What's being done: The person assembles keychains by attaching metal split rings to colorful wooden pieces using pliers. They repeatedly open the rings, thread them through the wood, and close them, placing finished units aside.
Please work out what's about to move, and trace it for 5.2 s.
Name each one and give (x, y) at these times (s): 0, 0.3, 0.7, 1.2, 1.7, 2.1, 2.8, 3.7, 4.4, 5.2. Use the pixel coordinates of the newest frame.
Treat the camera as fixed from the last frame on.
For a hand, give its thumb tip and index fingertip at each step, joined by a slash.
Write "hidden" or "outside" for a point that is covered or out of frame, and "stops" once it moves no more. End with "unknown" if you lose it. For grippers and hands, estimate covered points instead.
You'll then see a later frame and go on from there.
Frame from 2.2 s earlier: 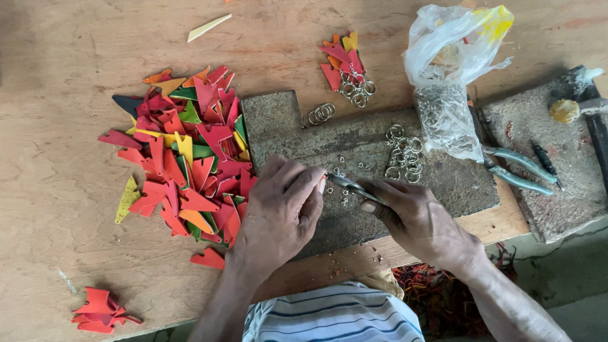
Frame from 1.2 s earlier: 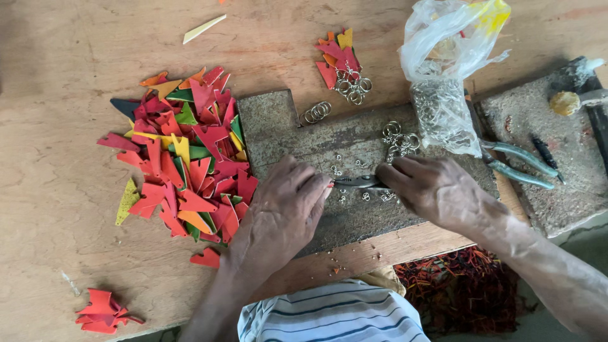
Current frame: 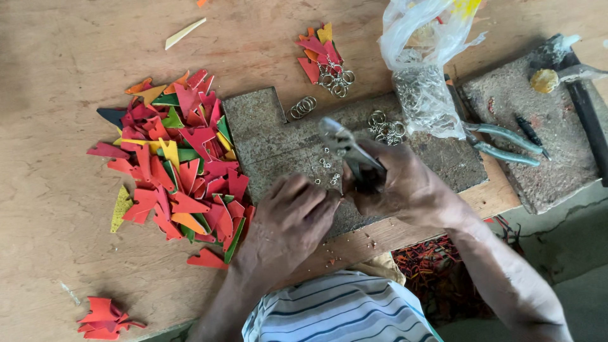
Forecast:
gray metal slip-joint pliers: (353, 152) (363, 147) (364, 139) (361, 136) (353, 134) (345, 142) (378, 157) (346, 180) stops
red notched wooden keychain piece: (324, 189) (329, 192) (330, 195) (329, 194) (325, 197) (329, 204) (308, 192) (311, 200) (309, 196) (316, 200)
left hand: (331, 214)/(332, 198) (326, 204)/(325, 189) (328, 206)/(325, 194) (328, 204)/(327, 189) (327, 204)/(325, 193) (333, 213)/(330, 200) (316, 198)/(314, 187) (330, 199)/(322, 187) stops
right hand: (352, 200)/(351, 182) (343, 202)/(349, 179) (350, 198)/(353, 175) (344, 197)/(352, 172) (347, 197)/(345, 167) (355, 205)/(343, 174) (372, 176)/(373, 177) (328, 166)/(338, 149) (327, 169)/(335, 152) (325, 177)/(336, 161)

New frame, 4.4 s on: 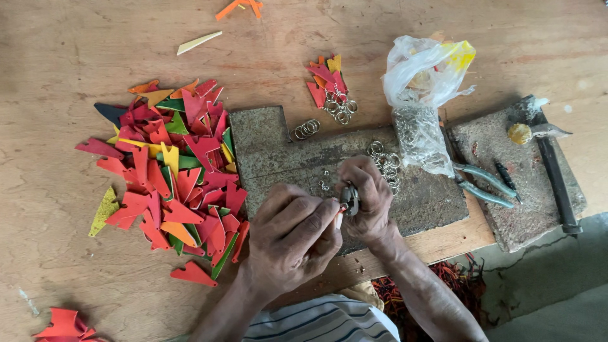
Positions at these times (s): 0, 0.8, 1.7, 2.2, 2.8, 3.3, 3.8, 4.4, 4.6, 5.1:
gray metal slip-joint pliers: (350, 199) (352, 202) (325, 171) (312, 179) stops
red notched wooden keychain piece: (341, 208) (347, 213) (332, 206) (303, 205) (331, 188) (332, 74) (338, 85) stops
left hand: (338, 214)/(335, 204) (340, 218)/(339, 205) (325, 211)/(326, 197) (321, 216)/(328, 197) (326, 203)/(326, 168) (315, 212)/(324, 182) (280, 201)/(278, 187) (271, 193)/(261, 176) (271, 191)/(257, 172) (247, 183)/(243, 169)
right hand: (330, 186)/(340, 171) (327, 194)/(339, 179) (330, 175)/(336, 166) (337, 200)/(316, 157) (357, 179)/(354, 171) (352, 94)/(346, 86) (279, 184)/(271, 172) (250, 213)/(246, 196) (262, 201)/(250, 183) (256, 187)/(243, 173)

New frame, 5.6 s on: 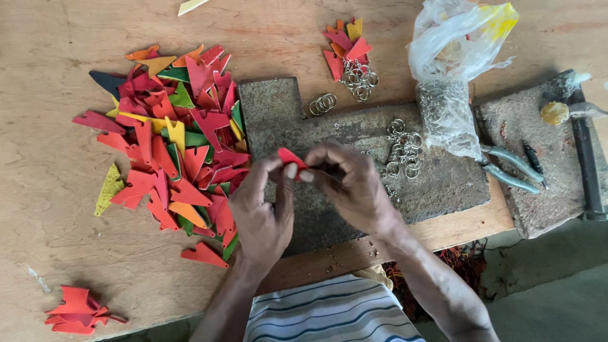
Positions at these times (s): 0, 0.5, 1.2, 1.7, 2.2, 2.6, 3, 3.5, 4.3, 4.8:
gray metal slip-joint pliers: (335, 169) (335, 169) (335, 169) (335, 169) (335, 169) (335, 169) (335, 169) (336, 165) (331, 162) (357, 178)
red notched wooden keychain piece: (292, 160) (302, 175) (303, 178) (308, 183) (312, 190) (328, 185) (319, 209) (297, 190) (305, 197) (319, 183)
left hand: (294, 166)/(286, 160) (305, 173)/(304, 163) (312, 174)/(310, 161) (321, 181)/(315, 171) (328, 189)/(323, 182) (331, 196)/(327, 184) (325, 194)/(330, 192) (297, 173)/(300, 168) (307, 181)/(311, 178) (332, 174)/(332, 164)
right hand: (308, 172)/(309, 173) (343, 121)/(333, 119) (326, 167)/(327, 150) (327, 175)/(325, 165) (337, 188)/(339, 178) (346, 179)/(346, 176) (338, 191)/(342, 187) (352, 198)/(356, 163) (344, 193)/(352, 156) (346, 189)/(344, 161)

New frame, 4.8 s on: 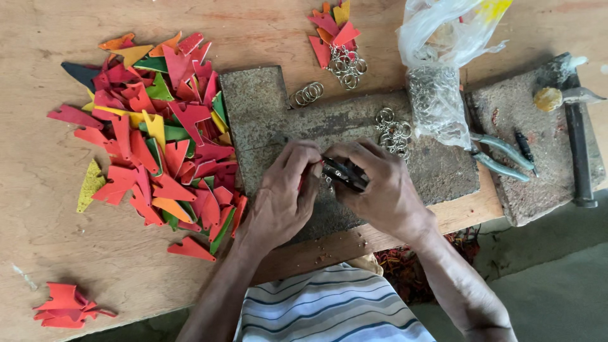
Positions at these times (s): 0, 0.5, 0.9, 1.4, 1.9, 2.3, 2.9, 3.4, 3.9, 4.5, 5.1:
gray metal slip-joint pliers: (342, 173) (284, 139) stops
red notched wooden keychain piece: (304, 178) (279, 176) (284, 176) (300, 178) (303, 182) (314, 197) (330, 197) (333, 192) stops
metal key ring with chain: hidden (348, 177) (348, 177) (355, 175) (369, 141) (375, 140) (369, 139) (362, 153) (357, 155) hidden hidden
left hand: (318, 167)/(317, 157) (292, 170)/(291, 161) (298, 167)/(294, 160) (312, 166)/(310, 162) (327, 168)/(325, 169) (323, 169)/(324, 175) (341, 166)/(343, 170) (344, 158)/(344, 162) (347, 158)/(348, 160) (342, 158)/(346, 159) (336, 173)/(339, 139)
right hand: (334, 182)/(331, 153) (342, 182)/(334, 171) (350, 165)/(342, 157) (354, 179)/(358, 171) (360, 154)/(363, 132) (369, 141)/(366, 137) (365, 142)/(367, 128) (367, 148)/(368, 133) (363, 150)/(363, 138) (366, 140)/(366, 125) (342, 169)/(342, 164)

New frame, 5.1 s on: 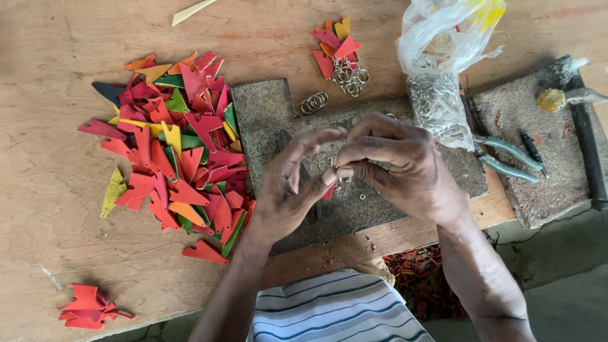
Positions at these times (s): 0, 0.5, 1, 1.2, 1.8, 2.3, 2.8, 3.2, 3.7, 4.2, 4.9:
gray metal slip-joint pliers: (300, 173) (300, 173) (288, 177) (295, 181) (349, 170) (330, 198) (337, 196) (342, 200) (345, 200) (351, 196) (355, 200)
red notched wooden keychain piece: (329, 190) (320, 194) (272, 169) (272, 168) (286, 152) (299, 162) hidden hidden hidden hidden hidden
left hand: (332, 176)/(334, 144) (328, 183)/(332, 177) (284, 154)/(281, 144) (283, 155)/(280, 144) (282, 158)/(280, 143) (296, 168)/(295, 151) (303, 175)/(306, 156) (305, 181)/(309, 161) (303, 184)/(313, 165) (312, 186)/(315, 162) (314, 187)/(318, 169)
right hand: (338, 172)/(336, 166) (337, 172)/(332, 173) (285, 199)/(290, 155) (288, 194)/(299, 153) (347, 189)/(326, 177) (335, 213)/(310, 207) (345, 211)/(321, 214) (351, 213)/(325, 212) (356, 212)/(333, 219) (365, 205)/(359, 221) (370, 211)/(359, 216)

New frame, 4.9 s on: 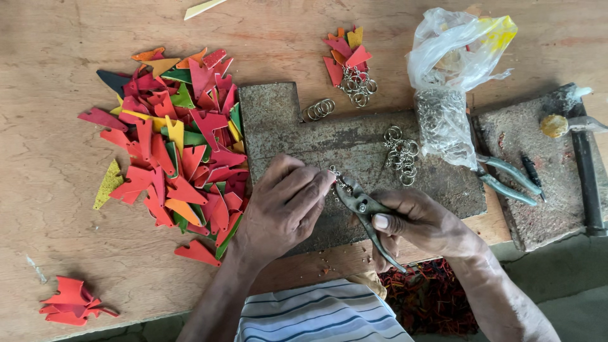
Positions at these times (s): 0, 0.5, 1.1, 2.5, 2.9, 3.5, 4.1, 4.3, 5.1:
left hand: (325, 193)/(332, 175) (324, 193)/(335, 178) (325, 200)/(332, 181) (325, 200)/(332, 178) (324, 200)/(329, 180) (320, 206)/(328, 184) (323, 207)/(331, 185) (323, 206)/(332, 185) (324, 222)/(334, 192)
right hand: (379, 220)/(367, 225) (381, 222)/(367, 232) (385, 221)/(372, 236) (380, 229)/(362, 231) (375, 222)/(364, 227) (386, 225)/(375, 228) (381, 227)/(370, 232) (384, 227)/(378, 240) (385, 228)/(387, 254)

